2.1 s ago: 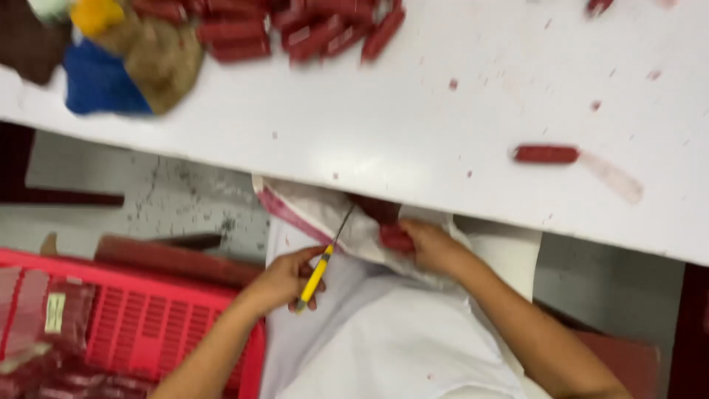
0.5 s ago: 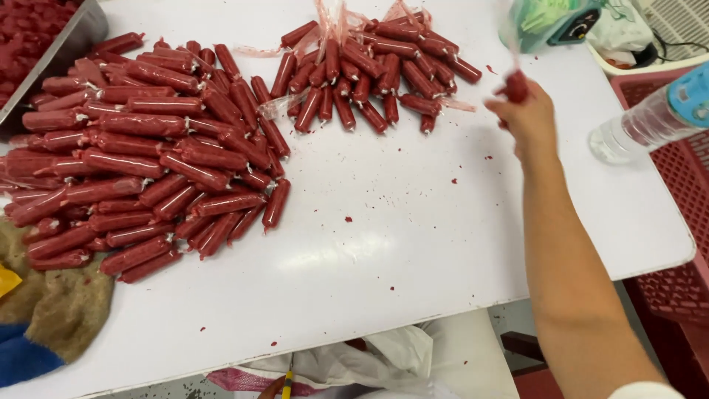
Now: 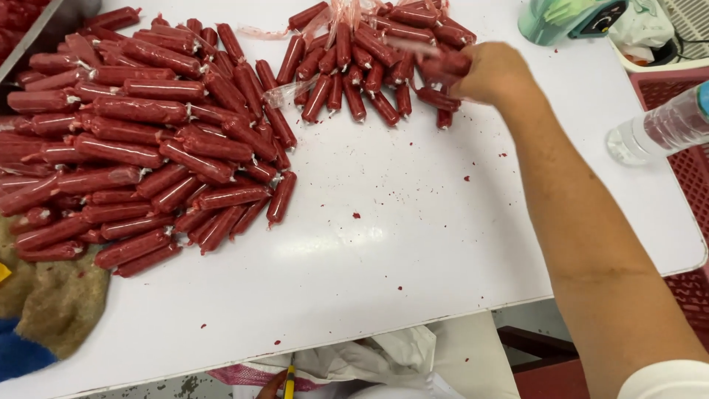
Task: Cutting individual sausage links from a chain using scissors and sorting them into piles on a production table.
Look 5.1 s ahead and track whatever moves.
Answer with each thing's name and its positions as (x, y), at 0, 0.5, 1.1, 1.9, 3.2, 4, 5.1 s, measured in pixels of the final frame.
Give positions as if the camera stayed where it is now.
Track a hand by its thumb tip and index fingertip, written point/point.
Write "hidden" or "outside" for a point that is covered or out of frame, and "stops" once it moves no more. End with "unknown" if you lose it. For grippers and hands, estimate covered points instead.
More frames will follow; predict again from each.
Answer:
yellow-handled scissors: hidden (289, 372) (286, 385) outside outside outside outside
bunch of red sausages: (448, 65) (447, 172) (447, 143) (367, 350) (361, 344) (360, 351) (370, 364)
right hand: (452, 100)/(453, 76) (461, 188)/(446, 159) (441, 173)/(460, 146) (368, 372)/(363, 354) (377, 365)/(363, 334) (379, 370)/(362, 340) (384, 392)/(363, 362)

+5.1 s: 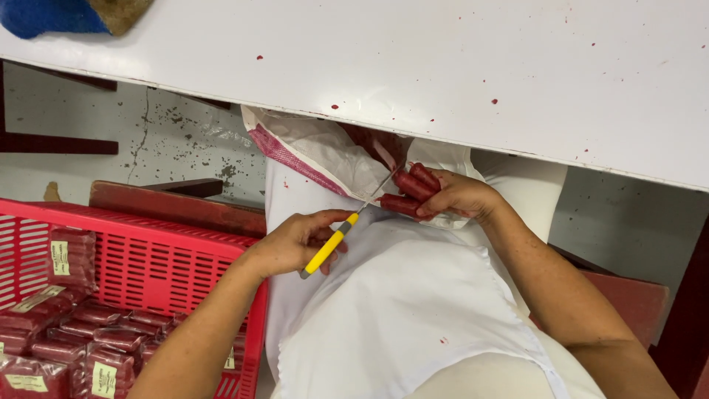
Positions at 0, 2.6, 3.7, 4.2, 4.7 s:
yellow-handled scissors: (346, 226) (340, 176) (337, 176) (336, 180) (309, 213)
bunch of red sausages: hidden outside (584, 25) outside (411, 169)
left hand: (335, 257)/(350, 219) (344, 162)/(339, 171) (328, 194)/(335, 162) (326, 197)/(335, 164) (311, 249)/(312, 209)
right hand: (418, 216)/(405, 187) outside (585, 49)/(592, 44) outside (405, 187)/(415, 169)

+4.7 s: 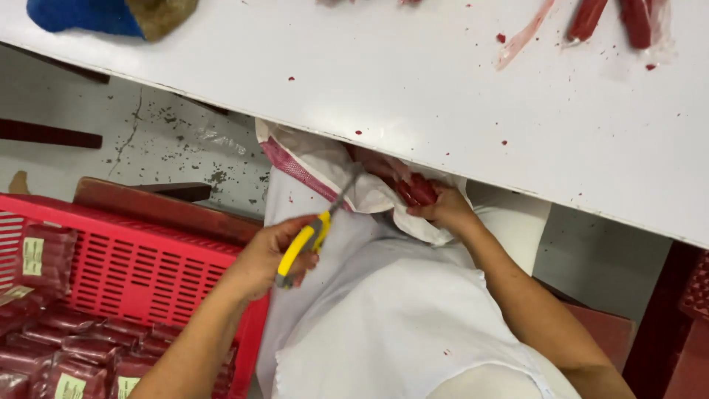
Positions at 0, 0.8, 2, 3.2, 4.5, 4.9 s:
yellow-handled scissors: (318, 226) (342, 244) (337, 210) (330, 204) stops
bunch of red sausages: (415, 191) (420, 204) (497, 92) hidden hidden hidden
left hand: (318, 263)/(320, 222) (332, 277)/(347, 240) (332, 237)/(340, 199) (329, 227)/(331, 193) (326, 225)/(330, 195) (320, 224)/(331, 195)
right hand: (409, 208)/(418, 191) (413, 225)/(415, 204) (476, 128)/(481, 65) outside outside outside

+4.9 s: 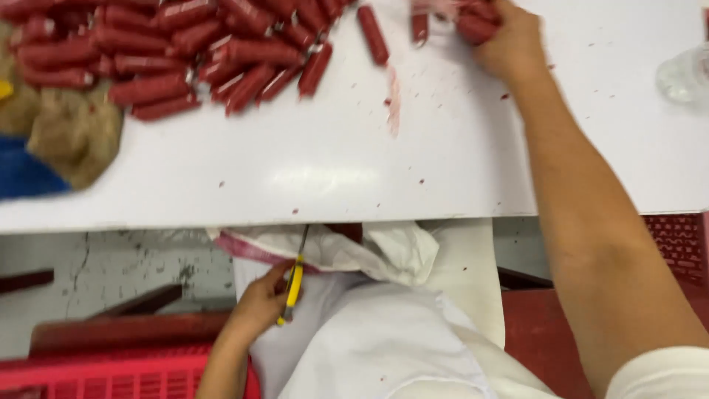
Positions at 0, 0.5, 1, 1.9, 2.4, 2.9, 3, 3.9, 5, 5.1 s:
yellow-handled scissors: (297, 272) (266, 321) (312, 327) (324, 314) (324, 309) (341, 293) (338, 296) (323, 313) (309, 269) (308, 268)
bunch of red sausages: (476, 20) (417, 286) (386, 250) (382, 247) (377, 255) (374, 255) (376, 254) (370, 256) outside outside
left hand: (294, 294)/(298, 262) (270, 371)/(266, 308) (311, 369)/(315, 318) (324, 353)/(329, 304) (322, 340)/(327, 299) (333, 326)/(337, 283) (329, 331)/(336, 287) (318, 348)/(325, 303) (305, 290)/(311, 253) (304, 285)/(311, 252)
right hand: (467, 28)/(472, 7) (419, 313)/(423, 286) (389, 263)/(376, 249) (380, 261)/(374, 246) (377, 272)/(372, 257) (373, 275)/(373, 259) (372, 273)/(373, 257) (376, 280)/(373, 255) outside outside

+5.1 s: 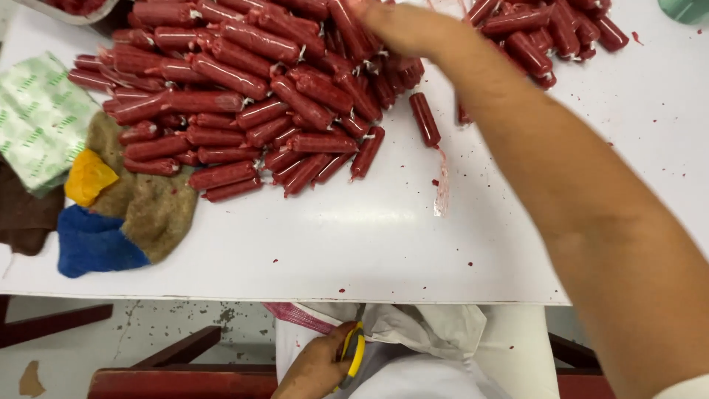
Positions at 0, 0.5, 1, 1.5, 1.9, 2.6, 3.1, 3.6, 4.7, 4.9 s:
yellow-handled scissors: (354, 340) (357, 335) (356, 340) (354, 337) (356, 336) (325, 370) outside outside (369, 365) (350, 359)
bunch of red sausages: (352, 28) (372, 21) hidden hidden hidden hidden hidden hidden hidden hidden
bunch of red sausages: (424, 119) (442, 123) (478, 71) (449, 113) (514, 61) (422, 331) (423, 324) (421, 316) (412, 312) (433, 353)
left hand: (351, 361)/(357, 321) (354, 358)/(359, 317) (354, 357)/(361, 324) (347, 357)/(355, 322) (355, 353)/(360, 321) outside/(323, 358) outside/(358, 394) outside/(362, 396) outside/(368, 353) (351, 392)/(352, 339)
right hand: outside/(365, 27) (437, 137)/(432, 122) (472, 81)/(484, 74) (462, 128)/(444, 109) (492, 91)/(518, 45) (427, 364)/(435, 341) (427, 352)/(418, 323) (424, 357)/(417, 317) (423, 344)/(419, 313) (451, 393)/(425, 345)

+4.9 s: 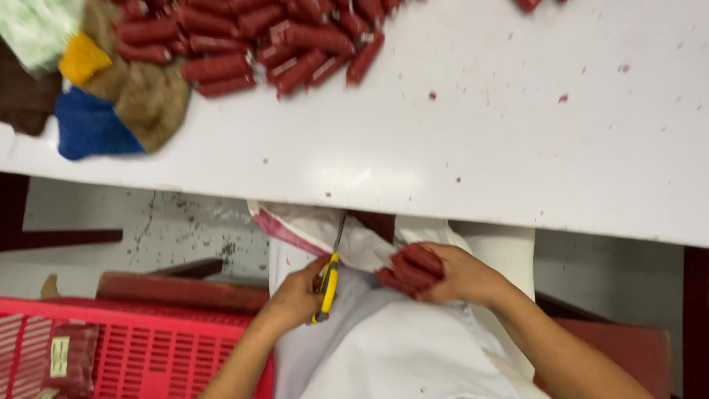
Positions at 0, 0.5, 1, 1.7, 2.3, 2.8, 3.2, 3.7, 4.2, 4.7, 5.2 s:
yellow-handled scissors: (331, 272) (326, 263) (331, 264) (333, 259) (331, 269) (327, 260) (288, 320) (335, 309) (331, 305) (344, 298) (332, 318)
bunch of red sausages: (411, 270) outside outside outside outside hidden hidden hidden hidden hidden hidden
bunch of red sausages: hidden outside outside outside outside (624, 21) (402, 242) (401, 251) stops
left hand: (328, 298)/(335, 255) (328, 280)/(328, 248) (334, 283)/(333, 252) (334, 280)/(334, 249) (336, 255)/(336, 269) (325, 281)/(329, 244) (285, 359)/(298, 302) (325, 344)/(338, 299) (326, 339)/(337, 297) (341, 329)/(350, 291) (326, 348)/(338, 309)
right hand: (422, 299)/(403, 259) outside outside outside outside (594, 54)/(601, 5) (402, 260)/(401, 244) (407, 267)/(407, 255) (405, 272)/(403, 253) stops

